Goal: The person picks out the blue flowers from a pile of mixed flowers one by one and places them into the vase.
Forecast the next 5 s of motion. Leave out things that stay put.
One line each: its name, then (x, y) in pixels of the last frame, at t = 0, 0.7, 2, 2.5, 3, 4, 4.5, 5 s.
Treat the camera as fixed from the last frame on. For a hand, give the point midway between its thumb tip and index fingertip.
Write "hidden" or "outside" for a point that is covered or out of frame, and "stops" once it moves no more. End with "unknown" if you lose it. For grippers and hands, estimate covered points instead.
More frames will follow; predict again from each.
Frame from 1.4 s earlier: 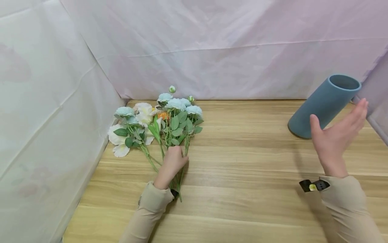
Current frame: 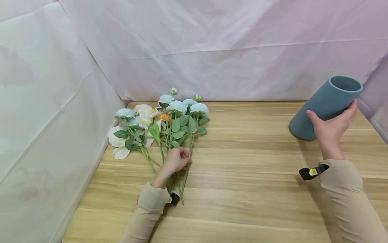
blue cylindrical vase: (324, 107) (324, 108) (301, 120) (295, 124) (289, 128) (283, 132) stops
light blue flower stem: (193, 124) (200, 115) (205, 109) (206, 108) (212, 108) (218, 105) (218, 104) (222, 104)
left hand: (190, 159) (196, 154) (202, 150) (204, 150) (209, 149) (214, 149) (215, 148) (218, 149)
right hand: (335, 102) (333, 102) (308, 116) (302, 120) (295, 125) (289, 130) (295, 129) (263, 135)

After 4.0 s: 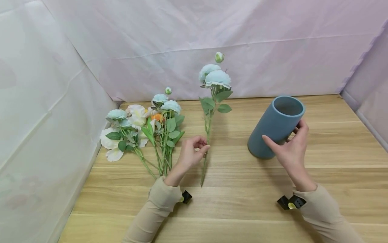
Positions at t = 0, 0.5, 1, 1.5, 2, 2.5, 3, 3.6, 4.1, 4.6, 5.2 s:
light blue flower stem: (212, 103) (211, 102) (215, 102) (222, 102) (231, 105) (235, 107) (236, 107) (237, 108) (238, 104) (251, 91) (279, 75)
left hand: (209, 147) (210, 146) (213, 147) (218, 150) (223, 154) (225, 155) (225, 156) (226, 156) (225, 154) (209, 149) (172, 148)
right hand: (281, 126) (287, 125) (256, 131) (236, 130) (232, 128) (231, 128) (231, 129) (231, 129) (231, 127) (240, 116) (262, 102)

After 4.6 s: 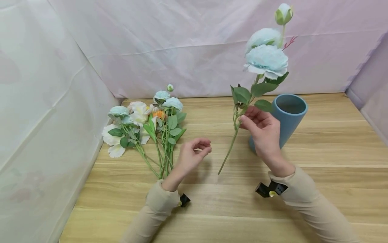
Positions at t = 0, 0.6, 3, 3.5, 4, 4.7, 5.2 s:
light blue flower stem: (254, 88) (284, 72) hidden hidden (352, 51) (335, 70) (322, 79)
light blue flower stem: (169, 121) (169, 121) (169, 121) (170, 121) (169, 118) (170, 116) (171, 113)
left hand: (211, 147) (173, 145) (163, 162) (163, 161) (163, 159) (163, 158) (165, 156)
right hand: (243, 114) (266, 99) unknown

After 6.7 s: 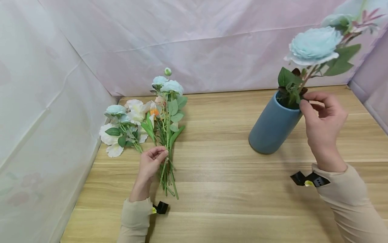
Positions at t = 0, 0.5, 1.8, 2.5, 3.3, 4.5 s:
light blue flower stem: (309, 71) (300, 70) stops
light blue flower stem: (169, 107) (170, 106) (194, 93) (206, 91) (222, 94) (239, 102)
left hand: (166, 153) (167, 152) (190, 146) (199, 146) (209, 152) (218, 160)
right hand: (307, 97) (314, 98) (254, 124) (238, 128) (232, 125) (232, 121)

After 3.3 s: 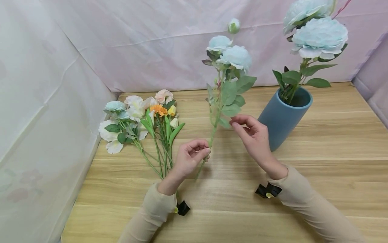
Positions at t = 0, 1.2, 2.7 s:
light blue flower stem: (223, 91) (240, 99) hidden
left hand: (209, 150) (218, 158) unknown

